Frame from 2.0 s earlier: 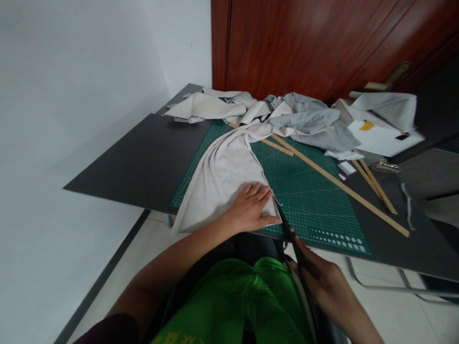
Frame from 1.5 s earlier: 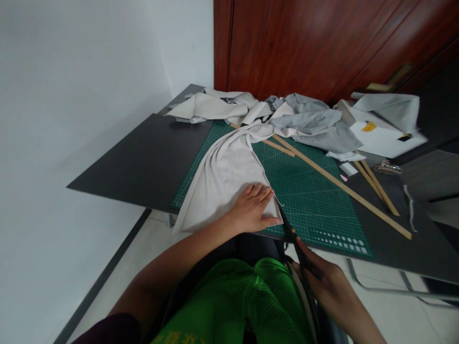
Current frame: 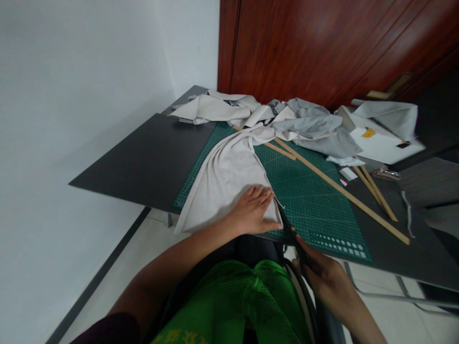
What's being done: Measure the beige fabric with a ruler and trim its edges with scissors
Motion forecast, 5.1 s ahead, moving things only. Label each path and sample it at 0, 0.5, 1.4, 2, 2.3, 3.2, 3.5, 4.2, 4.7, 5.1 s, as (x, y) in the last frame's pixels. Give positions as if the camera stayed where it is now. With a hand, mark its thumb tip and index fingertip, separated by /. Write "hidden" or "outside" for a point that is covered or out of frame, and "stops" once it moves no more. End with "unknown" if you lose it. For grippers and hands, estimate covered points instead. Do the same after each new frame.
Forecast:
beige fabric piece: (228, 180) (228, 180) (232, 187) stops
black scissors: (295, 237) (295, 237) (297, 260) (295, 259) (294, 259) (295, 261) (295, 262) (293, 262) (293, 261) (295, 258)
left hand: (283, 228)/(275, 195) (283, 229)/(274, 194) (283, 232)/(283, 214) (276, 222)/(282, 211) stops
right hand: (295, 257)/(293, 235) (294, 257)/(292, 236) (307, 297)/(296, 273) (298, 281)/(292, 260) (300, 284)/(293, 261) (300, 287)/(294, 264) (296, 284)/(293, 263) (297, 285)/(293, 263) (295, 285)/(292, 263) (299, 279)/(294, 261)

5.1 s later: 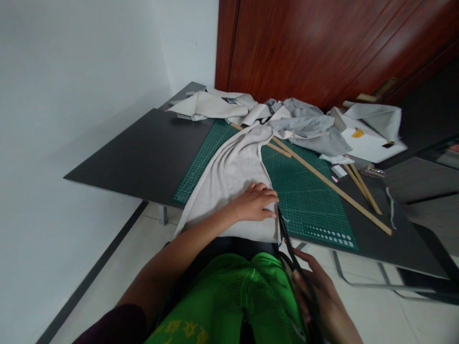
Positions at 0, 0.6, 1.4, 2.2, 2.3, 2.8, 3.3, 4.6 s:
right hand: (294, 266)/(289, 252) (293, 265)/(290, 252) (289, 259)/(286, 246) (288, 262)/(286, 248) (288, 262)/(286, 248) (290, 262)/(286, 248) (293, 258)/(289, 246) (285, 258)/(283, 242)

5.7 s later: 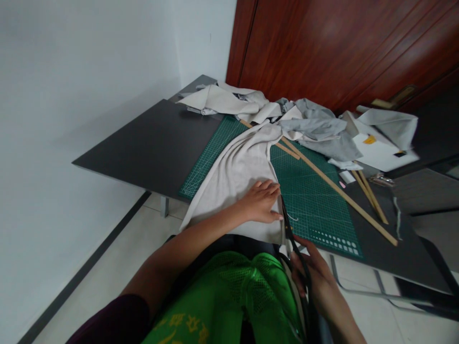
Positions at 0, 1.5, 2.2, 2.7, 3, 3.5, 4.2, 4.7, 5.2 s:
black scissors: (291, 238) (290, 237) (290, 235) (289, 230) stops
left hand: (280, 217)/(281, 193) (278, 200)/(278, 195) (277, 200)/(279, 188) (277, 198)/(278, 187) stops
right hand: (291, 249)/(288, 237) (290, 250)/(288, 236) (289, 247)/(288, 236) (288, 240)/(288, 229) (288, 240)/(289, 230) (287, 242)/(287, 230) (286, 242)/(286, 230) (287, 239)/(286, 230) (286, 234)/(285, 225)

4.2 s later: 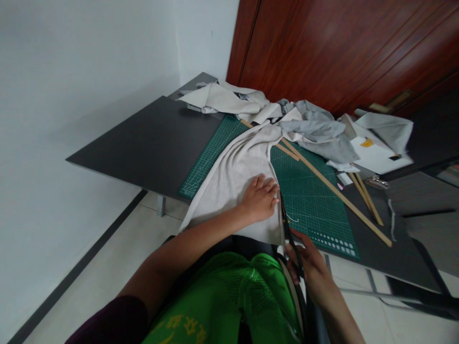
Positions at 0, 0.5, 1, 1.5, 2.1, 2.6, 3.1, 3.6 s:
beige fabric piece: (235, 183) (234, 184) (233, 184) (234, 184) (233, 184) (233, 188) (250, 187) (252, 182)
black scissors: (288, 232) (287, 231) (287, 229) (287, 229) (286, 229) (289, 243) (297, 260) (299, 261)
left hand: (277, 199)/(278, 187) (276, 199)/(277, 187) (277, 199)/(277, 185) (277, 200)/(276, 185) (276, 200)/(276, 185) (284, 225)/(280, 206) (289, 226)/(288, 223) (285, 218)/(293, 215)
right hand: (287, 244)/(286, 231) (287, 241)/(286, 231) (287, 236)/(285, 227) (286, 237)/(284, 226) (285, 237)/(284, 227) (291, 261)/(287, 247) (303, 289)/(296, 271) (303, 291)/(299, 271)

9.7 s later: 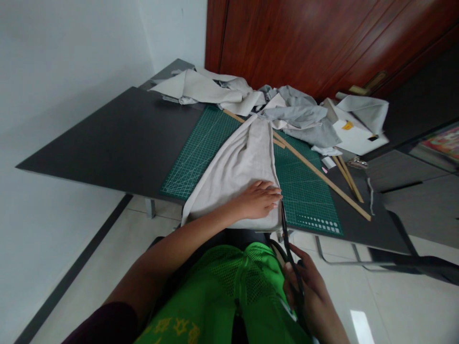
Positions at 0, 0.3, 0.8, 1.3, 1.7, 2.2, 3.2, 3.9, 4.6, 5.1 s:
beige fabric piece: (238, 177) (238, 176) (239, 177) (238, 177) (238, 177) (236, 178) (231, 187) stops
black scissors: (286, 240) (287, 237) (287, 235) (286, 235) (286, 236) (287, 235) (288, 243) (330, 236) (292, 252) (294, 246)
left hand: (274, 206)/(283, 200) (275, 205)/(282, 199) (275, 205)/(282, 198) (275, 205)/(281, 197) (275, 205)/(281, 198) (276, 209)/(280, 196) (258, 199)/(242, 192) (270, 201)/(273, 203) (270, 201)/(278, 204) (271, 200)/(277, 204)
right hand: (287, 259)/(285, 246) (289, 258)/(286, 246) (288, 254)/(284, 242) (287, 254)/(284, 241) (285, 254)/(283, 241) (291, 253)/(286, 242) (302, 274)/(287, 253) (338, 258)/(327, 243) (303, 286)/(297, 264) (305, 281)/(299, 260)

